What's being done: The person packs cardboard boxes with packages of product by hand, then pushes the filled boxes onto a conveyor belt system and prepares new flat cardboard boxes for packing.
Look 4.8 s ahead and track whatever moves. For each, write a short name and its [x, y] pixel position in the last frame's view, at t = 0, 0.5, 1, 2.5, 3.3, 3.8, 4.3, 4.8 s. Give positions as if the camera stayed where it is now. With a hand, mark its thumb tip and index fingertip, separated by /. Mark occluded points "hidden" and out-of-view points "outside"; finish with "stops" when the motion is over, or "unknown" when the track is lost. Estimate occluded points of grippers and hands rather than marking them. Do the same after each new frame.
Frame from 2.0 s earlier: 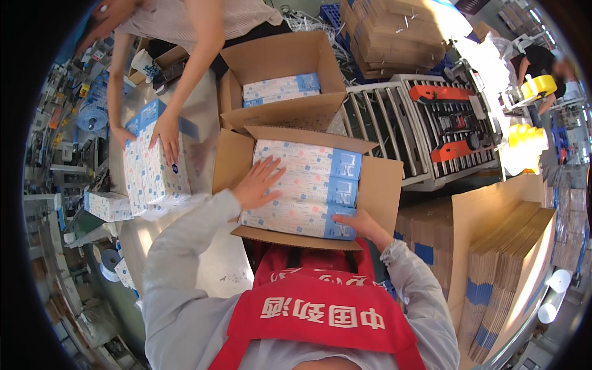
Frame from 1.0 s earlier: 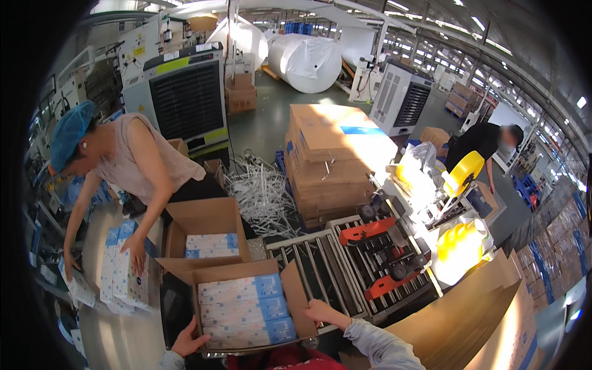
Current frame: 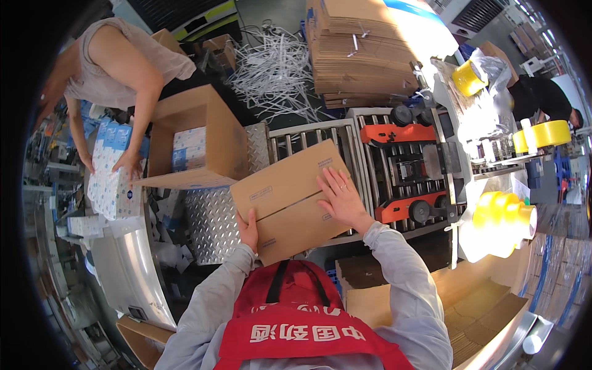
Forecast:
brown cardboard box: [294, 202] [382, 163] [412, 227] hidden hidden hidden hidden hidden
brown cardboard box: hidden hidden hidden [201, 261] [228, 278] [233, 259] [210, 259] [214, 227]
left hand: [254, 210]/[243, 204] [319, 150]/[300, 146] [257, 264]/[265, 253] [151, 266]/[125, 246] [162, 298]/[136, 256] [235, 275]/[220, 238] [189, 246]/[176, 224] [166, 229]/[165, 214]
right hand: [321, 204]/[325, 177] [377, 166]/[389, 150] [398, 347]/[427, 362] [276, 266]/[294, 236] [312, 263]/[322, 229] [256, 259]/[239, 240] [249, 225]/[252, 217] [306, 244]/[311, 238]

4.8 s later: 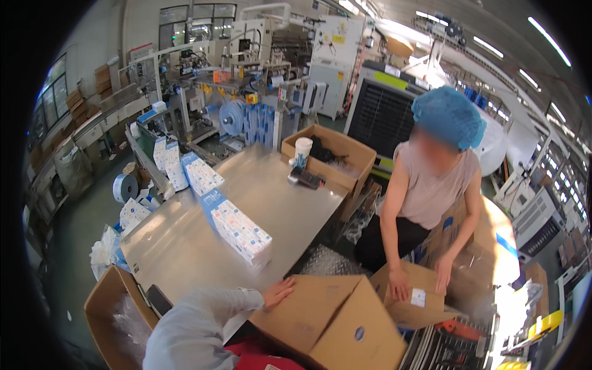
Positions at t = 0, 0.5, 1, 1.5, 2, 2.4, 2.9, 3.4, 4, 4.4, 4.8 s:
brown cardboard box: [328, 324] [350, 349] [329, 345] [323, 334] stops
blue and white tissue pack: [239, 231] [239, 231] [239, 231] [243, 231] [242, 264] [269, 259] [461, 321] [318, 337] stops
blue and white tissue pack: [176, 166] [176, 166] [176, 166] [176, 166] [186, 180] [183, 211] [345, 304] [303, 351] [292, 350] [283, 349] [273, 348]
blue and white tissue pack: hidden hidden hidden [184, 187] [184, 187] [184, 187] [184, 187] [184, 187] [223, 231] [239, 304] [240, 277]
left hand: [291, 293]/[292, 281] [323, 323]/[316, 304] [295, 306]/[292, 292] [273, 241]/[270, 227] [208, 210]/[202, 191] [192, 242]/[169, 214] [292, 317]/[296, 280] [297, 346]/[304, 338] [231, 286]/[232, 283] [159, 340]/[154, 339] [171, 332]/[169, 333]
right hand: outside/[388, 369] [284, 360]/[296, 347] outside [347, 368]/outside [252, 269]/[224, 252] [307, 283]/[308, 263] [451, 345]/[492, 335] [317, 345]/[316, 322] [283, 294]/[285, 276] [255, 311]/[222, 289] [252, 280]/[240, 251]

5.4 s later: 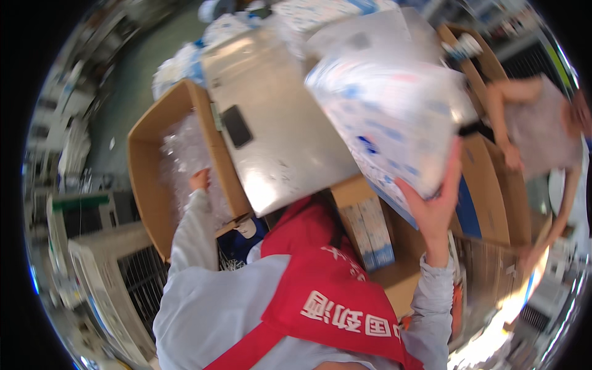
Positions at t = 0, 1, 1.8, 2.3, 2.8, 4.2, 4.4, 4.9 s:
brown cardboard box: [384, 250] [384, 250] [384, 250] [384, 250] [384, 250] [407, 261] [402, 269] [402, 269]
blue and white tissue pack: [393, 129] [396, 235] [389, 187] [389, 187] [389, 187] hidden hidden hidden
blue and white tissue pack: [383, 23] [383, 23] [403, 23] [382, 129] [373, 145] [423, 237] [407, 249] [406, 248]
blue and white tissue pack: outside outside [361, 48] [344, 105] [337, 129] [448, 297] [448, 297] [426, 285]
blue and white tissue pack: outside outside [343, 20] [309, 93] [298, 127] [372, 263] [365, 272] [360, 259]
left hand: [198, 173]/[199, 173] [374, 234]/[383, 220] [352, 39]/[319, 6] [317, 117]/[287, 104] [300, 111]/[300, 117] [433, 208]/[429, 188] [412, 231]/[405, 205] [366, 251]/[386, 249]
right hand: [401, 185]/[440, 146] [374, 236]/[394, 224] [395, 45]/[418, 35] [372, 164]/[396, 143] [373, 141]/[370, 143] [401, 324]/[398, 314] [369, 304]/[371, 297] [354, 270]/[373, 259]

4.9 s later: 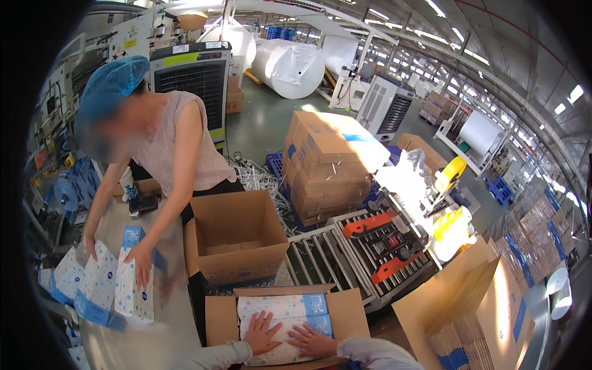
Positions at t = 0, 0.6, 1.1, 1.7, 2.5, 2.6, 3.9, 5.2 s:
brown cardboard box: [285, 326] [290, 304] [349, 280] [349, 274] [388, 228] [388, 228] hidden hidden
brown cardboard box: hidden hidden hidden hidden hidden hidden [486, 296] [311, 293]
blue and white tissue pack: [282, 305] [275, 291] [332, 267] hidden hidden hidden hidden hidden
blue and white tissue pack: [285, 327] [303, 300] [370, 267] hidden hidden hidden hidden hidden
blue and white tissue pack: [285, 351] [290, 333] [343, 306] hidden hidden hidden hidden hidden
left hand: [280, 343]/[280, 325] [257, 326]/[247, 309] [323, 329]/[312, 306] [305, 294]/[287, 293] [356, 259]/[348, 252] [353, 269]/[347, 261] [290, 305]/[295, 306] [284, 317]/[269, 276]
right hand: [299, 354]/[288, 339] [340, 298]/[343, 300] [356, 287]/[362, 269] [355, 289]/[351, 275] [382, 254]/[386, 246] [385, 260]/[389, 250] [497, 335]/[525, 317] [336, 267]/[339, 248]

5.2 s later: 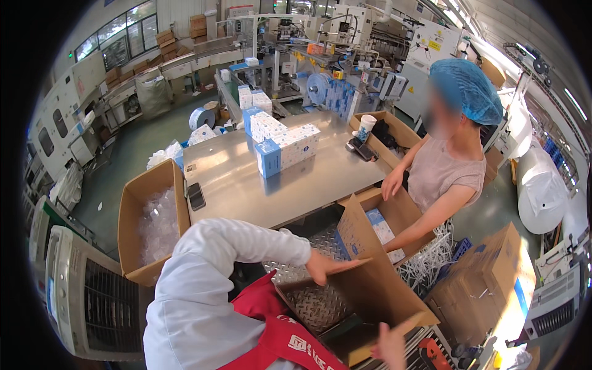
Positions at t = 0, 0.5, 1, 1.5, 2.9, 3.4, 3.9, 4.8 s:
brown cardboard box: [352, 310] [337, 312] [330, 272] [346, 288] [313, 305] [319, 289] stops
blue and white tissue pack: hidden hidden hidden hidden [267, 132] [262, 133] [252, 184] [246, 171]
blue and white tissue pack: hidden hidden hidden hidden hidden [277, 111] [275, 118] [294, 131]
left hand: [322, 284]/[358, 260] [322, 328]/[326, 318] [327, 233]/[338, 219] [318, 239]/[320, 245] [297, 258]/[300, 251] [270, 143]/[267, 132] [251, 192]/[258, 181] [227, 187]/[220, 156]
right hand: [386, 326]/[407, 325] [366, 320]/[391, 311] [369, 322]/[365, 320] [360, 334]/[373, 327] [336, 333]/[343, 337] [318, 242]/[325, 242] [279, 116]/[292, 114] [317, 178]/[349, 155]

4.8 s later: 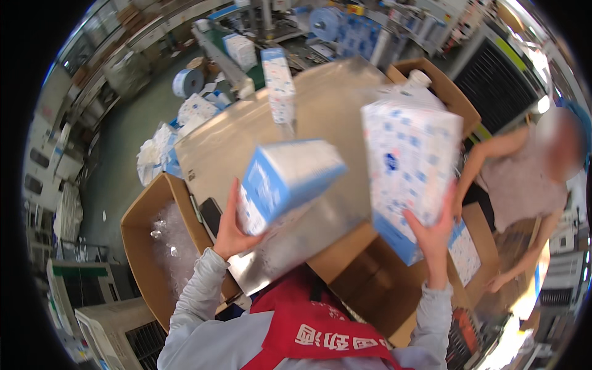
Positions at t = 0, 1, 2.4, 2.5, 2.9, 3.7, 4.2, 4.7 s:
blue and white tissue pack: [282, 185] [339, 292] hidden hidden hidden hidden hidden hidden
blue and white tissue pack: [407, 176] [358, 284] hidden hidden hidden hidden hidden hidden
blue and white tissue pack: [278, 83] [306, 94] [375, 288] [377, 288] [377, 294] hidden hidden hidden
blue and white tissue pack: [240, 51] [240, 51] [240, 51] [240, 51] [240, 51] [238, 121] [240, 141] [284, 161]
blue and white tissue pack: hidden hidden [285, 66] [285, 66] [285, 66] [274, 79] [300, 137] [323, 154]
blue and white tissue pack: hidden hidden hidden hidden [231, 42] [231, 42] [264, 59] [326, 92]
left hand: [269, 231]/[241, 181] [327, 129]/[313, 104] [291, 251]/[292, 248] [347, 285]/[349, 279] [364, 291]/[370, 279] [274, 173]/[246, 152] [278, 177]/[242, 161] [283, 177]/[265, 145]
right hand: [406, 210]/[449, 178] [356, 291]/[366, 274] [380, 277]/[385, 261] [376, 275]/[380, 261] [372, 295]/[381, 293] [284, 106]/[278, 68] [291, 95]/[299, 65] [333, 131]/[352, 107]

